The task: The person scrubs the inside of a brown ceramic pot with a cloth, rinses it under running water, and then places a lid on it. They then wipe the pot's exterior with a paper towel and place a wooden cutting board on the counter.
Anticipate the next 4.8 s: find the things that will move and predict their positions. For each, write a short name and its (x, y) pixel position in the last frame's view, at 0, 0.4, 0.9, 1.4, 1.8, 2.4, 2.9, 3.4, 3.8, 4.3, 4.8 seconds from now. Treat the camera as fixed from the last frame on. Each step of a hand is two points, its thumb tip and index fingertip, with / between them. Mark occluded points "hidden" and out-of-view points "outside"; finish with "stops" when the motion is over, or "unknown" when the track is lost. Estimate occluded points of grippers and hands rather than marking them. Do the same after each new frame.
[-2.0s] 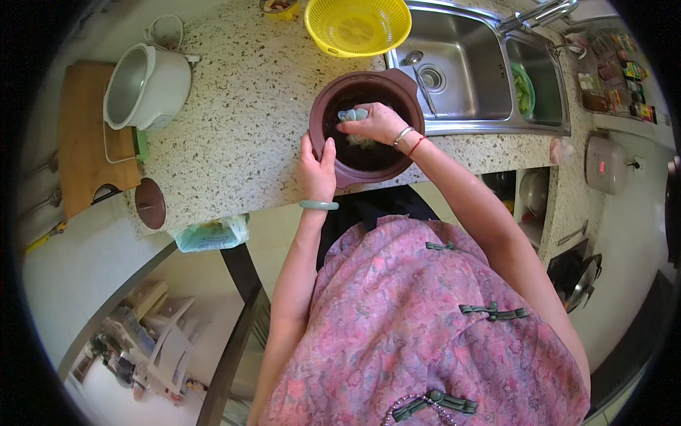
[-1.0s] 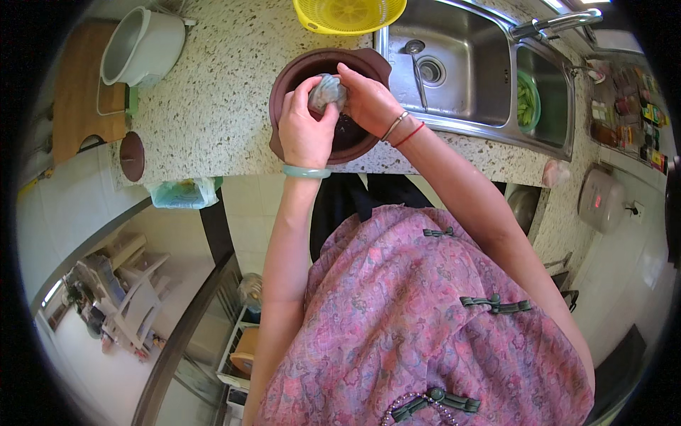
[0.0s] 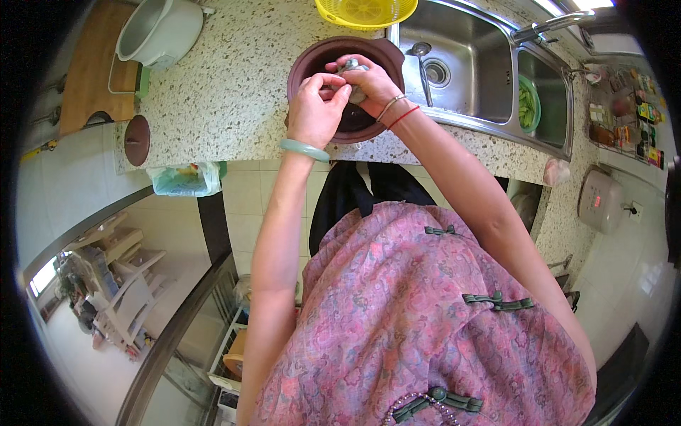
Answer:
brown ceramic pot: (346, 89) (346, 89) (346, 89) (346, 89) (345, 90) (363, 83) (392, 73) (403, 69) (411, 66) (395, 70) (403, 66)
blue-grey dishcloth: (350, 81) (338, 77) (328, 82) (348, 89) (401, 44) (420, 57) (425, 71) (431, 86) (429, 102) (420, 101) (411, 101)
left hand: (346, 89)/(339, 84) (330, 87)/(328, 73) (320, 88)/(323, 67) (322, 99)/(319, 77) (302, 105)/(279, 101) (326, 91)/(305, 82) (376, 67)/(353, 43) (402, 52)/(397, 29) (427, 45)/(421, 31) (454, 59)/(446, 49) (448, 55)/(441, 41)
right hand: (339, 73)/(336, 60) (329, 77)/(322, 71) (325, 70)/(331, 83) (334, 70)/(334, 75) (385, 41)/(397, 41) (403, 58)/(409, 59) (412, 66)/(412, 67) (419, 82)/(420, 90) (414, 98)/(419, 105) (392, 109)/(394, 113) (400, 106)/(406, 114)

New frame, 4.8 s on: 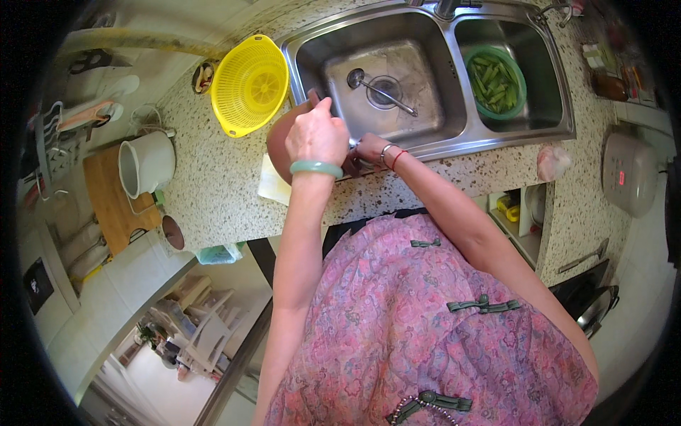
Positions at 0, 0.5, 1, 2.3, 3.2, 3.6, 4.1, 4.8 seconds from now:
brown ceramic pot: (309, 141) (290, 161) (290, 171) (397, 43) (405, 57) (410, 59) (403, 59) (403, 58)
blue-grey dishcloth: (356, 146) (352, 153) (358, 166) (487, 19) (401, 81) (406, 82) (399, 50) (403, 86)
chrome faucet lever: (472, 5) (472, 5) (472, 5) outside outside stops
left hand: (329, 121)/(325, 99) (261, 180)/(246, 165) (274, 202)/(253, 178) (387, 76)/(348, 58) (393, 90)/(361, 67) stops
right hand: (345, 158)/(357, 160) (332, 157)/(339, 145) (339, 167)/(348, 155) outside/(477, 5) (398, 64)/(403, 66) (403, 82)/(402, 71) (401, 34)/(399, 37) (403, 78)/(400, 69)

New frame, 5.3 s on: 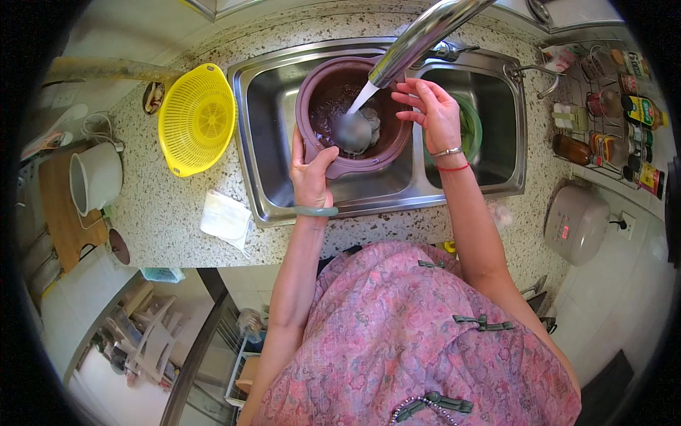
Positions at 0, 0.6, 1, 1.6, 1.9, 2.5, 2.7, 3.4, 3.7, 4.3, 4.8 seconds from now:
brown ceramic pot: (354, 114) (358, 113) (358, 110) (360, 111) (361, 111) (362, 112) (358, 118) (234, 230) (218, 224) stops
blue-grey dishcloth: (356, 131) (356, 131) (356, 131) (356, 131) (356, 131) (356, 131) (356, 131) (356, 131) (356, 131) (244, 207) (211, 231)
left hand: (337, 151)/(310, 118) (340, 147)/(311, 116) (343, 148)/(314, 115) (342, 147)/(316, 115) (343, 146)/(318, 113) (344, 148)/(319, 113) (339, 157)/(315, 120) (217, 263)/(201, 233) (201, 250)/(187, 224) (194, 230)/(187, 217) (179, 230)/(183, 216)
right hand: (420, 82)/(406, 82) (458, 65)/(455, 61) (476, 52)/(479, 53) (484, 52)/(474, 44) (485, 52)/(473, 44) (481, 53)/(472, 43) (442, 71)/(428, 75) (265, 184)/(276, 192) (244, 187)/(255, 188) (225, 203)/(231, 199) (203, 240)/(205, 235)

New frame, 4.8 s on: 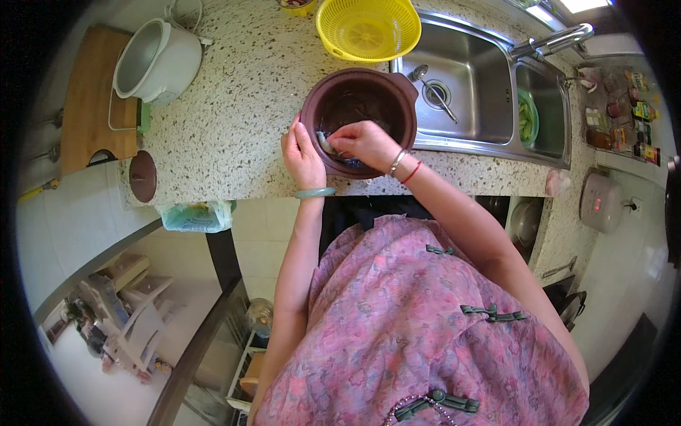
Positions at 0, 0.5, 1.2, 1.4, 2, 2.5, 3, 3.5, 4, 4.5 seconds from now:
blue-grey dishcloth: (329, 144) (353, 131) (349, 124) (354, 128) (345, 123) (355, 131) (351, 130) (347, 120) (352, 126) (359, 124)
left hand: (299, 125)/(300, 115) (298, 127)/(296, 117) (300, 129)/(300, 117) (302, 131)/(303, 116) (299, 112)/(294, 101) (300, 125)/(294, 116) (302, 132)/(297, 122) (315, 156)/(312, 153) (299, 121)/(293, 115) (307, 142)/(300, 133)
right hand: (330, 143)/(328, 143) (324, 138)/(312, 127) (323, 137)/(310, 119) (324, 140)/(309, 122) (327, 136)/(315, 119) (319, 138)/(312, 120) (321, 152)/(309, 133) (322, 130)/(317, 115) (323, 149)/(309, 136) (321, 136)/(316, 118)

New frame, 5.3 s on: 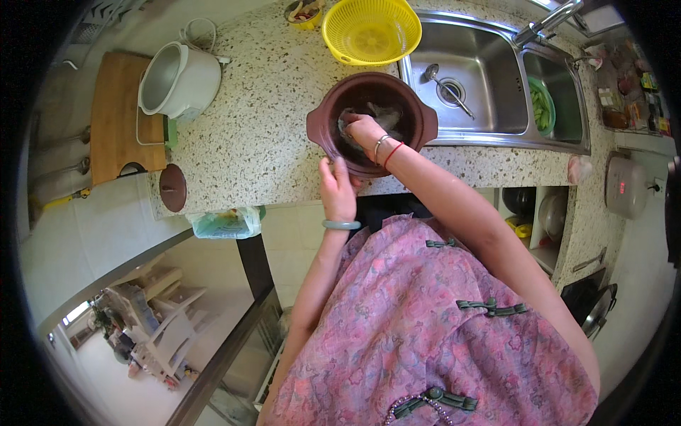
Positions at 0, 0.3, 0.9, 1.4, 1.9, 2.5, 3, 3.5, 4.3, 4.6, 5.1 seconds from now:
blue-grey dishcloth: (372, 119) (370, 122) (381, 130) (374, 129) (372, 121) (377, 126) (372, 127) (370, 125) stops
left hand: (338, 157)/(336, 155) (312, 117)/(307, 112) (332, 155)/(325, 150) (331, 152)/(318, 135) (330, 151)/(321, 139) (331, 147)/(318, 134) (332, 148)/(320, 130) (332, 151)/(322, 135) (323, 134)/(314, 124) (326, 138)/(316, 128) (330, 145)/(317, 132)
right hand: (342, 130)/(337, 120) (340, 144)/(332, 131) (347, 142)/(340, 124) (342, 149)/(331, 131) (347, 130)/(343, 119) (341, 136)/(339, 113) (345, 153)/(332, 138) (350, 159)/(331, 148) (351, 153)/(338, 149) (347, 150)/(335, 142) (348, 144)/(336, 139)

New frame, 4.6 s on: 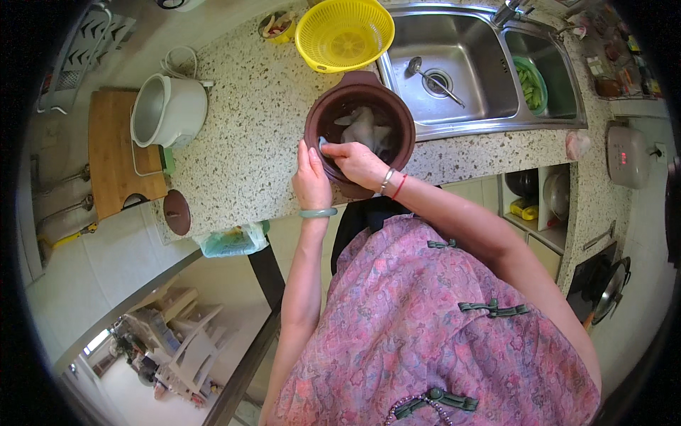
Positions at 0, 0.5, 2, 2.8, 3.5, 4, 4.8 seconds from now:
blue-grey dishcloth: (362, 129) (359, 125) (344, 142) (353, 131) (362, 118) (343, 136) (351, 134)
right hand: (336, 157)/(324, 151) (337, 151)/(325, 147) (324, 125)/(318, 115) (352, 162)/(337, 163) (331, 140)/(334, 138) (317, 110)/(323, 106) (361, 157)/(361, 157)

